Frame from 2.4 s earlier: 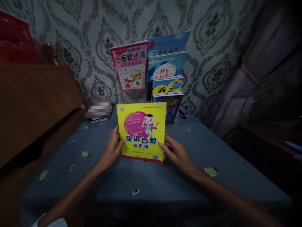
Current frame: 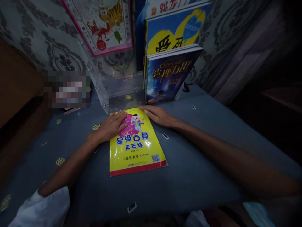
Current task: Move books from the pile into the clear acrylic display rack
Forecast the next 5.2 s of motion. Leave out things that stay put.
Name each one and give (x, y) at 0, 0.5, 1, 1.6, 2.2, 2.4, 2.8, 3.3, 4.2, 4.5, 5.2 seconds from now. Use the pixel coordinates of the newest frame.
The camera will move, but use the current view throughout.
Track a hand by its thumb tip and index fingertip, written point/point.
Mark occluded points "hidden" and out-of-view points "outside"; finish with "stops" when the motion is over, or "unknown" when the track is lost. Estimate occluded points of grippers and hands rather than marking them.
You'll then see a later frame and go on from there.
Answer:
yellow math workbook: (134, 139) (135, 135) (134, 139) (134, 139) (133, 139) (132, 139) (133, 140) (133, 137) (134, 138) (134, 139) (126, 134)
left hand: (128, 124)/(127, 114) (160, 177)/(171, 161) (123, 128)/(125, 119) (107, 174)/(117, 156) (109, 193)/(117, 173) (108, 192)/(118, 174) (111, 171)/(118, 157) (112, 128)/(115, 123) (111, 123)/(111, 114) (115, 125)/(116, 120) (107, 122)/(107, 117)
right hand: (144, 111)/(137, 108) (142, 113)/(136, 109) (140, 119)/(136, 112) (140, 119)/(136, 112) (117, 194)/(110, 164) (139, 186)/(132, 156) (152, 176)/(142, 152) (141, 132)/(137, 121) (138, 136)/(139, 120) (140, 137)/(137, 119) (141, 134)/(135, 126)

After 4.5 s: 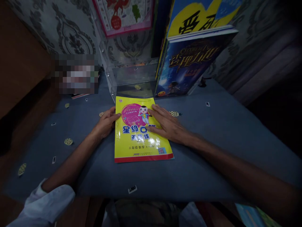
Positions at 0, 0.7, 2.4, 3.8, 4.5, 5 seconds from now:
yellow math workbook: (140, 129) (134, 123) (127, 119) (128, 158) hidden hidden
left hand: (123, 113)/(123, 108) (116, 108)/(115, 104) (95, 123)/(113, 122) (97, 156)/(113, 154) unknown
right hand: (146, 128)/(145, 110) (149, 124)/(143, 116) (159, 126)/(150, 128) unknown

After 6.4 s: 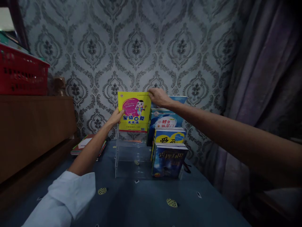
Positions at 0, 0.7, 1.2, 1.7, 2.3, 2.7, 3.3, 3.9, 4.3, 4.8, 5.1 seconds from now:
orange and white picture puzzle book: (85, 143) (85, 143) (85, 143) (86, 145) (87, 147) (85, 158) (82, 213) outside (127, 216) stops
right hand: (149, 94)/(147, 97) (150, 93)/(147, 96) (150, 90)/(149, 94) (137, 180)/(128, 177) (133, 205)/(126, 200) (133, 208)/(125, 206) (132, 209)/(125, 209) outside outside outside outside

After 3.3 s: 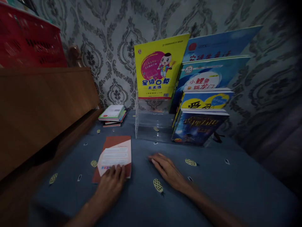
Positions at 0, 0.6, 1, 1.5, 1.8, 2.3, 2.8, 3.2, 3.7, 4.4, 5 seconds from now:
orange and white picture puzzle book: (114, 158) (125, 166) (148, 164) (150, 165) (149, 164) (149, 165) (148, 166) (150, 167) (148, 165) stops
left hand: (119, 177)/(125, 168) (119, 151)/(118, 143) (131, 160)/(124, 157) (132, 156)/(131, 147) (138, 155)/(137, 147) (154, 156)/(159, 150) (168, 156)/(174, 152) (164, 146)/(168, 146) (170, 165)/(170, 154) (175, 192)/(181, 176) (133, 159)/(132, 145)
right hand: (152, 160)/(146, 159) (146, 180)/(140, 174) (145, 187)/(140, 180) (146, 184)/(140, 174) (146, 184)/(141, 173) (147, 184)/(141, 175) (147, 183)/(142, 174) (164, 161)/(157, 152) (174, 151)/(166, 144) (171, 158)/(162, 150) (168, 159)/(161, 151)

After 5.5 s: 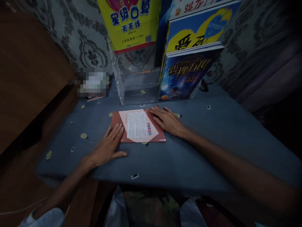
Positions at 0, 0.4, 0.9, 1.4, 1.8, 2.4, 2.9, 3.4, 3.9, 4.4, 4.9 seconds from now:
orange and white picture puzzle book: (137, 125) (136, 126) (139, 143) (141, 164) (139, 147) (138, 128) (139, 128) (139, 128) (139, 128) (138, 128) (140, 126)
left hand: (127, 154)/(125, 128) (153, 165)/(154, 132) (153, 193)/(158, 159) (137, 192)/(150, 182) (101, 153)/(113, 145) (120, 117)/(120, 110) (125, 117)/(126, 111) (139, 114)/(141, 108) (149, 111)/(152, 105) (151, 115)/(155, 110) (154, 144)/(163, 138)
right hand: (154, 117)/(148, 111) (154, 117)/(147, 111) (163, 146)/(158, 134) (180, 184)/(167, 173) (158, 144)/(149, 138) (157, 132)/(152, 128) (153, 128)/(148, 124) (154, 129)/(148, 124) (154, 129)/(149, 125) (160, 119)/(155, 110) (163, 115)/(157, 110)

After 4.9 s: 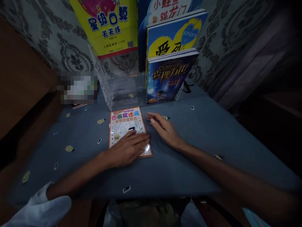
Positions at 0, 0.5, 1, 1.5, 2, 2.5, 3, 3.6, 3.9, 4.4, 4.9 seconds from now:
orange and white picture puzzle book: (129, 132) (129, 132) (129, 133) (128, 133) (128, 133) (128, 132) (129, 134) (129, 135) (128, 135) (130, 140) (122, 113)
left hand: (144, 150)/(152, 143) (134, 152)/(143, 142) (111, 122)/(115, 116) (103, 167)/(112, 155) (139, 170)/(147, 158) (134, 150)/(139, 136) (118, 129)/(116, 119) (119, 130)/(115, 120) (116, 127)/(114, 119) (111, 114)/(112, 115) (105, 103)/(106, 92)
right hand: (150, 119)/(144, 114) (144, 132)/(137, 125) (144, 134)/(137, 129) (143, 135)/(137, 130) (143, 135)/(137, 130) (144, 134)/(137, 130) (122, 129)/(115, 121) (135, 122)/(134, 115) (136, 132)/(133, 122) (137, 126)/(137, 117) (128, 105)/(136, 84)

